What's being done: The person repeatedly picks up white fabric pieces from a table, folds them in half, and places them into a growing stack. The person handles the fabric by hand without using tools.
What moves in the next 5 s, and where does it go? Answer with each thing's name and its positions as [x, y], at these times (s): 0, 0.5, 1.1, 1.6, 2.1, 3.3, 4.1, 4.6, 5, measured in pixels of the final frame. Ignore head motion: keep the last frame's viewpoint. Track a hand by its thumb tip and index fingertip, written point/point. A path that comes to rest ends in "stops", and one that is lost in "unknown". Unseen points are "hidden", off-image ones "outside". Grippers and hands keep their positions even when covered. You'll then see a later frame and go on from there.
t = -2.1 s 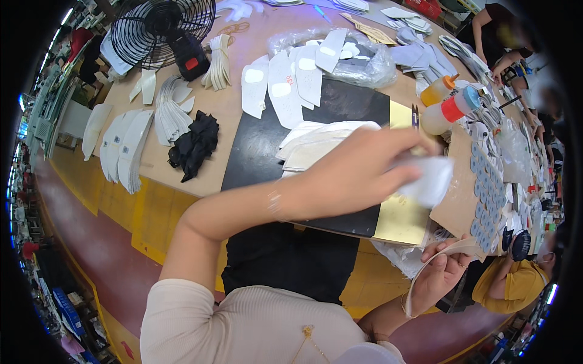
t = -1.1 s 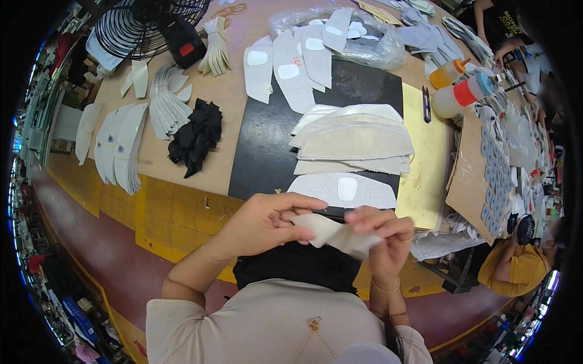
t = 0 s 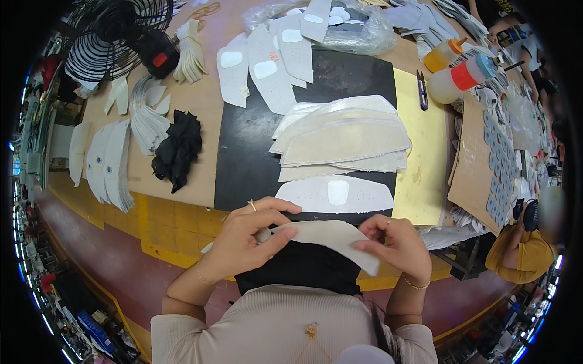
cream curved fabric piece: [328, 237] [315, 264] [334, 200] [334, 201] [336, 202] [333, 198] [326, 203] [346, 119] [346, 119]
cream curved fabric piece: [262, 237] [262, 261] [266, 211] [269, 211] [272, 211] [214, 245] [231, 213] [335, 193] [351, 222]
left hand: [294, 233]/[291, 229] [293, 265]/[299, 258] [286, 200]/[278, 208] [285, 202]/[276, 209] [287, 201]/[275, 208] [285, 235]/[300, 208] [176, 183]/[231, 127] [307, 168]/[308, 144] [296, 47]/[269, 35]
right hand: [357, 243]/[360, 233] [342, 258]/[347, 225] [380, 199]/[392, 185] [378, 197]/[391, 182] [379, 197]/[393, 182] [388, 221]/[418, 190] [378, 204]/[384, 197] [339, 219]/[347, 174] [360, 211]/[352, 200]

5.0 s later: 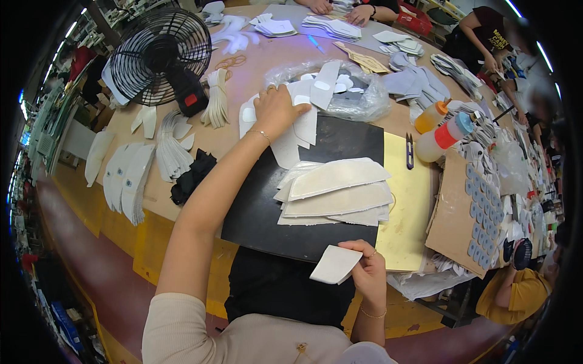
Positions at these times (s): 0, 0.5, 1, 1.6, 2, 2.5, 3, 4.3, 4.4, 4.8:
cream curved fabric piece: [337, 264] [346, 257] [336, 316] [318, 270] [331, 257] [327, 261] [327, 259] [324, 253] [321, 253] [333, 252]
white perforated fabric piece with patch: [305, 115] [296, 79] [337, 254] [327, 246] hidden hidden hidden hidden hidden hidden
left hand: [306, 110]/[285, 96] [296, 71]/[290, 59] [332, 250]/[339, 239] [287, 262]/[288, 270] [289, 251]/[277, 261] [287, 253]/[274, 261] [285, 252]/[272, 261] [301, 270]/[311, 240] [304, 272]/[317, 242] [292, 263]/[314, 244]
right hand: [345, 255]/[339, 245] [358, 245]/[360, 231] [352, 299]/[345, 292] [348, 278]/[349, 267] [372, 254]/[375, 256] [368, 254]/[372, 256] [367, 254]/[372, 255] [316, 270]/[328, 235] [306, 271]/[318, 235] [344, 276]/[362, 243]

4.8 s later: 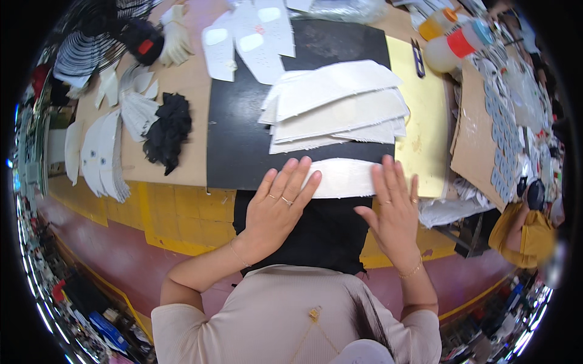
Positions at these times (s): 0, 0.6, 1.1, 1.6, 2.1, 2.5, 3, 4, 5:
cream curved fabric piece: [341, 178] [341, 171] [360, 105] [346, 102] stops
cream curved fabric piece: hidden hidden hidden hidden hidden hidden hidden [288, 97] [333, 187]
cream curved fabric piece: hidden hidden hidden hidden hidden hidden hidden [278, 22] [369, 206]
left hand: [296, 200]/[317, 173] [238, 159]/[221, 121] [184, 52]/[179, 30] [187, 51]/[180, 24] [189, 52]/[184, 31] [188, 55]/[189, 35] [189, 44]/[188, 34] [241, 114]/[268, 82] [317, 226]/[347, 181]
right hand: [357, 208]/[374, 166] [382, 183]/[394, 164] [415, 102]/[434, 80] [206, 53]/[211, 32] [196, 62]/[207, 34] [202, 56]/[210, 35] [200, 40]/[208, 33] [338, 189]/[339, 163] [372, 202]/[391, 194]

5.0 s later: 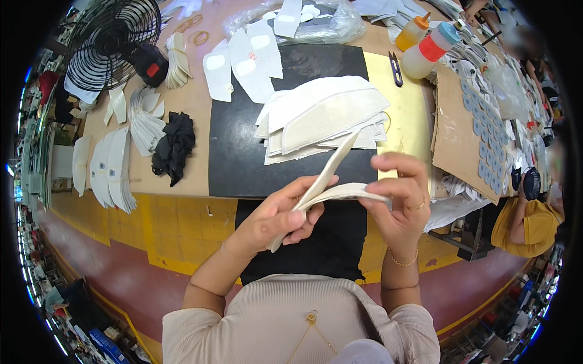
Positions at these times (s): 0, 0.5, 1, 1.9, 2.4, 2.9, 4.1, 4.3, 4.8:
cream curved fabric piece: [319, 185] [275, 178] [210, 120] [237, 161] [329, 187] [322, 204] [328, 219] [331, 217] [325, 208]
cream curved fabric piece: [346, 191] [331, 229] [360, 230] [422, 164] [416, 167] stops
left hand: [304, 214]/[334, 182] [283, 180]/[305, 164] [222, 119]/[206, 115] [199, 138]/[246, 124] [322, 198]/[330, 171] [327, 218]/[354, 192] [327, 216]/[330, 208] [324, 210]/[328, 199] [293, 198]/[294, 192]
right hand: [355, 195]/[369, 185] [361, 242]/[373, 241] [416, 230]/[421, 232] [437, 200]/[446, 194] [379, 210]/[387, 199] [345, 216]/[349, 215] [334, 223]/[339, 222] [335, 217]/[344, 216] [369, 216]/[372, 226]

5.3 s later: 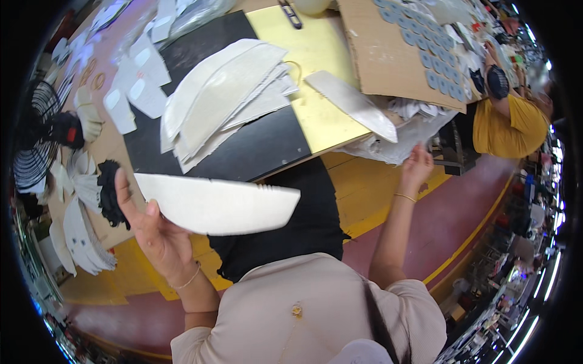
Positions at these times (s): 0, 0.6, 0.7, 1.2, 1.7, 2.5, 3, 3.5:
white perforated fabric piece with patch: [118, 106] [118, 106] [118, 106] [123, 104] [106, 106] [233, 164] [224, 169] [219, 171]
cream curved fabric piece: [219, 205] [276, 186] [275, 179] [260, 158] [262, 158] [290, 98] [254, 102] [236, 116]
left hand: [149, 199]/[138, 175] [260, 209]/[260, 187] [261, 202]/[263, 182] [114, 93]/[109, 94] [100, 96]/[97, 95] [214, 188]/[207, 176] [218, 193]/[212, 189] [209, 188]/[204, 188]
right hand: [417, 146]/[419, 149] [405, 160]/[423, 137] [342, 188]/[362, 138] [289, 161]/[285, 155] [294, 156]/[295, 146] [278, 152]/[280, 118] [244, 151]/[247, 126] [239, 152]/[241, 138]

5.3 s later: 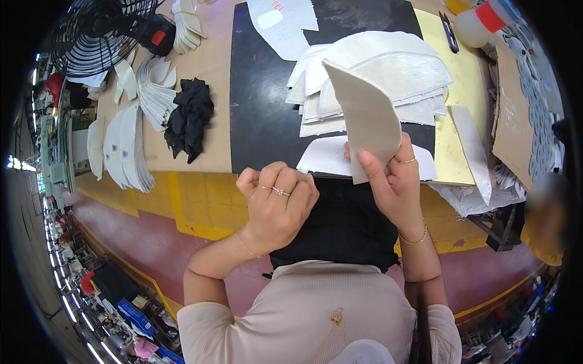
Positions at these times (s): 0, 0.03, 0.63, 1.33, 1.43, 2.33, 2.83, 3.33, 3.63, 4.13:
cream curved fabric piece: [368, 118] [367, 118] [364, 119] [364, 119] [365, 119] [434, 112] [344, 191] [374, 173] [374, 166] [373, 164]
left hand: [302, 179]/[304, 189] [302, 179]/[304, 189] [303, 175]/[302, 183] [305, 178]/[306, 178] [307, 185]/[306, 180] [228, 176]/[222, 121] [310, 201]/[308, 167] [320, 168]/[314, 177] [323, 162]/[311, 176] [320, 158]/[309, 173]
right hand: [360, 153]/[366, 134] [359, 154]/[366, 133] [357, 153]/[366, 132] [356, 153]/[366, 132] [356, 153]/[366, 132] [407, 150]/[397, 122] [390, 198]/[388, 173] [431, 179]/[444, 156] [431, 172]/[444, 151] [429, 171]/[441, 151]

